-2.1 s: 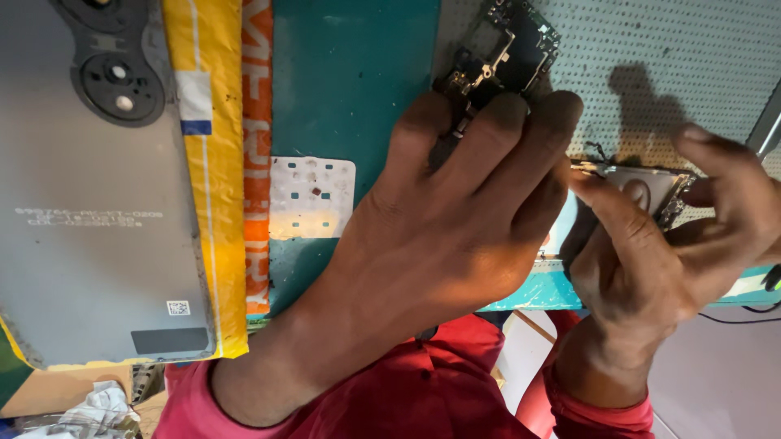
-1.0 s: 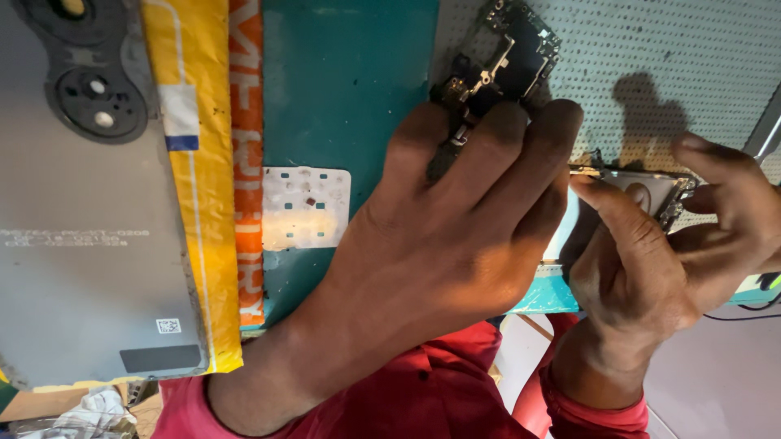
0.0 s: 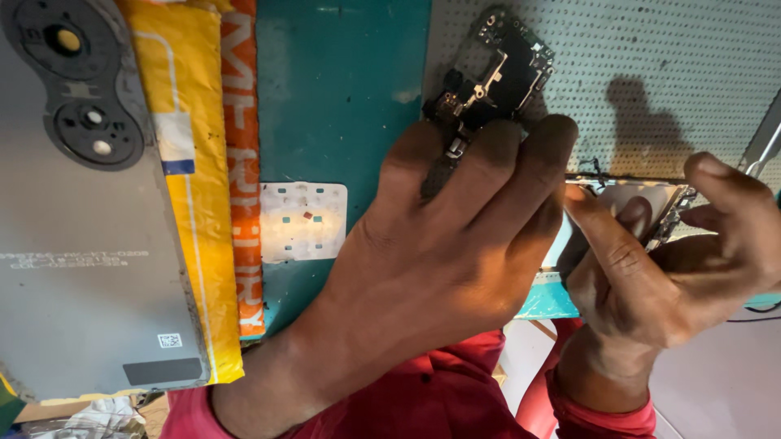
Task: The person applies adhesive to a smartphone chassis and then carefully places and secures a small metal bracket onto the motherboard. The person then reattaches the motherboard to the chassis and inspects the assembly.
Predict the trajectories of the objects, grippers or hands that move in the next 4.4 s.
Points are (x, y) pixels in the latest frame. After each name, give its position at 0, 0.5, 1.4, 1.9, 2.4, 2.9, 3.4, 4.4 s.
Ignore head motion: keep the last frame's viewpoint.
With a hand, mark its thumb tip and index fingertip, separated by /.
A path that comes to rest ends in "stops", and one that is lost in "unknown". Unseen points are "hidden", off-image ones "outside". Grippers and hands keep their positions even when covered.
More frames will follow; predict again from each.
smartphone chassis: (561, 234) (568, 233) (567, 231) (566, 229) (573, 223) (594, 231) (582, 238) (586, 234)
left hand: (514, 224)/(503, 183) (520, 227)/(513, 176) (515, 220)/(513, 162) (523, 228)/(518, 172) (532, 226)/(529, 170) (554, 226)/(571, 172) (558, 213)/(572, 174) (568, 200)/(572, 176)
right hand: (628, 202)/(590, 197) (607, 208)/(591, 181) (601, 202)/(619, 181) (598, 197)/(624, 187) (588, 208)/(645, 176) (594, 201)/(622, 180) (588, 204)/(613, 194) (591, 202)/(609, 188)

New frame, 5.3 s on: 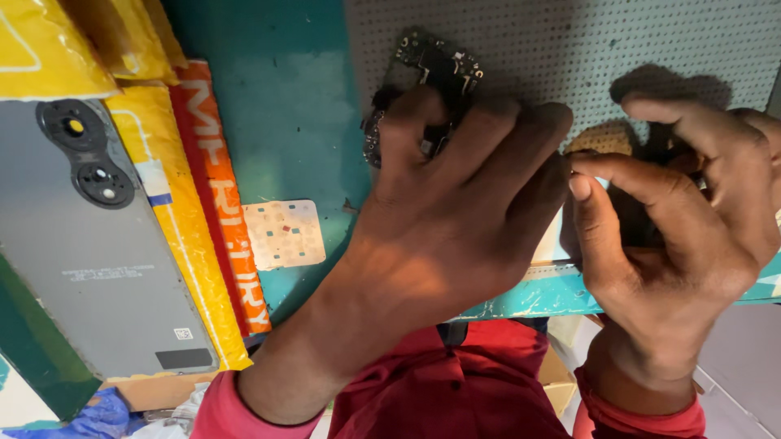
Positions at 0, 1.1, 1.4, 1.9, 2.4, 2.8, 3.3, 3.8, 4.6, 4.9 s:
smartphone chassis: (559, 222) (550, 220) (543, 224) (541, 230) (539, 230) (540, 228) (542, 226) stops
left hand: (521, 194)/(531, 167) (515, 203)/(525, 167) (519, 200)/(517, 182) (512, 212)/(511, 185) (513, 218)/(502, 186) (514, 214)/(494, 193) (505, 209)/(491, 191) (500, 207)/(487, 191) (506, 210)/(496, 189) (505, 209)/(495, 188)
right hand: (579, 185)/(591, 173) (572, 209)/(579, 177) (568, 217)/(572, 176) (593, 185)/(565, 187) (614, 182)/(566, 187) (622, 185)/(569, 186) (629, 182)/(584, 181) (638, 183)/(588, 183) (582, 192)/(592, 168) (580, 201)/(574, 189)

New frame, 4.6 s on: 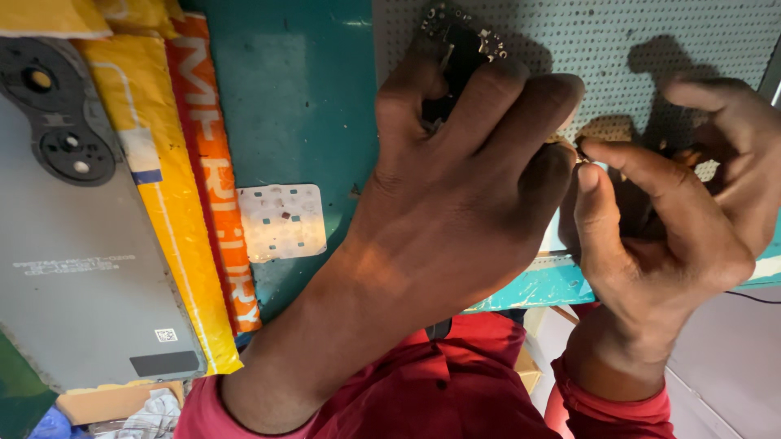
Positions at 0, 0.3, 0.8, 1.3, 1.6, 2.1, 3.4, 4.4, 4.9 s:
smartphone chassis: (561, 217) (562, 215) (565, 215) (564, 215) (563, 214) (568, 215) (576, 208) (590, 204) (600, 213)
left hand: (528, 195)/(516, 173) (527, 194)/(515, 173) (525, 205)/(510, 180) (525, 201)/(517, 171) (526, 197)/(513, 175) (524, 201)/(523, 170) (531, 192)/(520, 175) (505, 182)/(572, 163) (518, 179)/(581, 171)
right hand: (592, 181)/(604, 156) (588, 190)/(586, 176) (585, 189)/(582, 170) (585, 191)/(583, 173) (582, 188)/(581, 168) (577, 184)/(582, 171) (649, 198)/(634, 186) (746, 240)/(732, 230) outside

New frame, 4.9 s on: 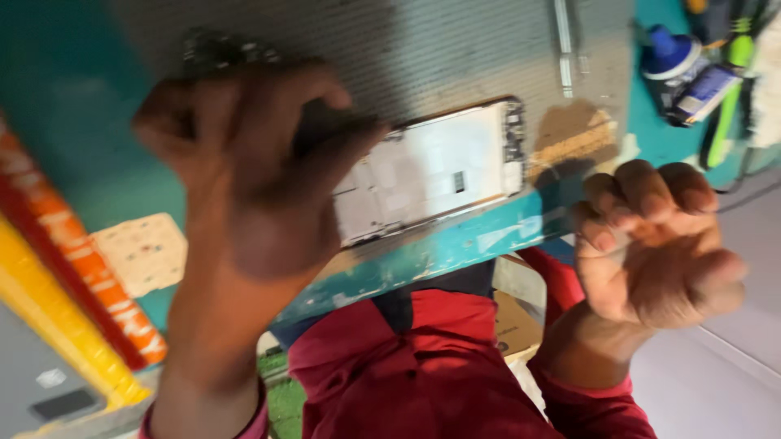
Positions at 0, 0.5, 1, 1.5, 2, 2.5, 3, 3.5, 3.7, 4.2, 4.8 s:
smartphone chassis: (412, 173) (401, 172) (388, 170) (394, 175) (386, 172) (404, 197) (451, 241) (445, 240) (447, 238) (433, 231) (431, 229)
left hand: (337, 162)/(377, 141) (356, 158)/(364, 138) (342, 154)/(345, 130) (342, 156)/(351, 124) (341, 153)/(348, 128) (355, 189)/(374, 154) (398, 281)/(434, 261) (406, 282)/(417, 273) (402, 288)/(416, 272) (384, 289)/(413, 277) (383, 279)/(410, 267)
right hand: (724, 265)/(692, 215) (530, 214)/(537, 216) (453, 158)/(455, 170) (458, 148)/(454, 161) (431, 139)/(435, 127) (435, 135)/(432, 120) (459, 201)/(499, 201) (448, 221)/(483, 205) (451, 222)/(481, 209) (453, 230)/(470, 230) (450, 225)/(475, 227)

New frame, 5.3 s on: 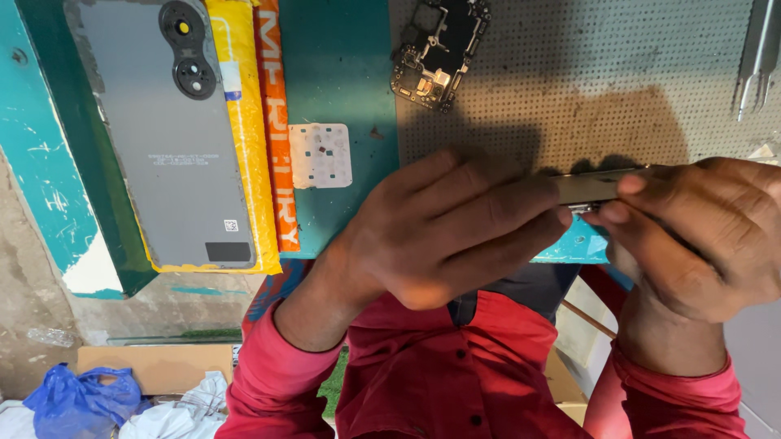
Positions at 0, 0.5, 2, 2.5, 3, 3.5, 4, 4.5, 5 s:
smartphone chassis: (576, 190) (573, 188) (567, 201) (562, 191) (557, 186) (561, 187) (563, 190) (554, 192) (545, 193)
left hand: (510, 224)/(553, 207) (500, 234)/(550, 209) (515, 223)/(537, 216) (508, 231)/(549, 217) (519, 224)/(538, 215) (514, 224)/(535, 210) (513, 222)/(537, 212) (504, 219)/(523, 215) (504, 232)/(519, 212)
right hand: (591, 203)/(615, 212) (585, 201)/(608, 207) (570, 222)/(588, 226) (571, 220)/(604, 228) (569, 233)/(596, 230) (580, 233)/(598, 223) (581, 234)/(590, 229) (568, 221)/(577, 224) (568, 209)/(578, 220)

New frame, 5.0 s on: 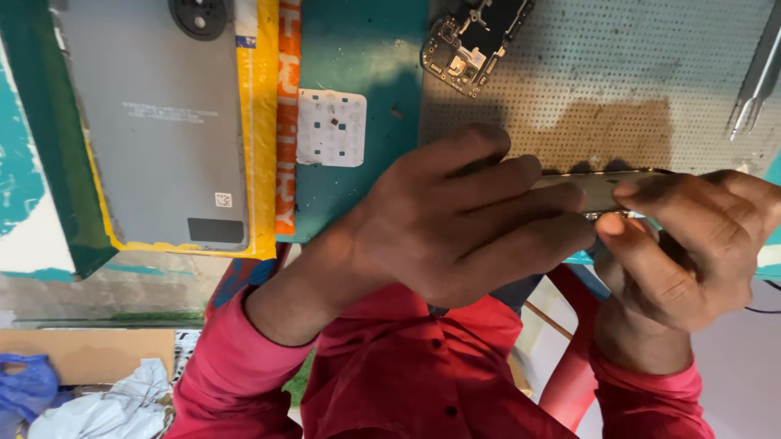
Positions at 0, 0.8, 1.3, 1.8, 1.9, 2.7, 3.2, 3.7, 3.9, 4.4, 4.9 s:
smartphone chassis: (592, 193) (589, 190) (587, 186) (586, 186) (586, 186) (576, 183) stops
left hand: (557, 231)/(585, 211) (552, 228)/(582, 210) (552, 228)/(573, 206) (536, 222)/(564, 208) (541, 222)/(562, 209) (529, 235)/(546, 224) (535, 235)/(544, 220) stops
right hand: (597, 210)/(611, 223) (600, 218)/(610, 217) (591, 215)/(608, 214) (592, 218)/(611, 215) (594, 224)/(611, 217) (592, 232)/(610, 228) (573, 234)/(598, 231) (574, 240)/(596, 231) stops

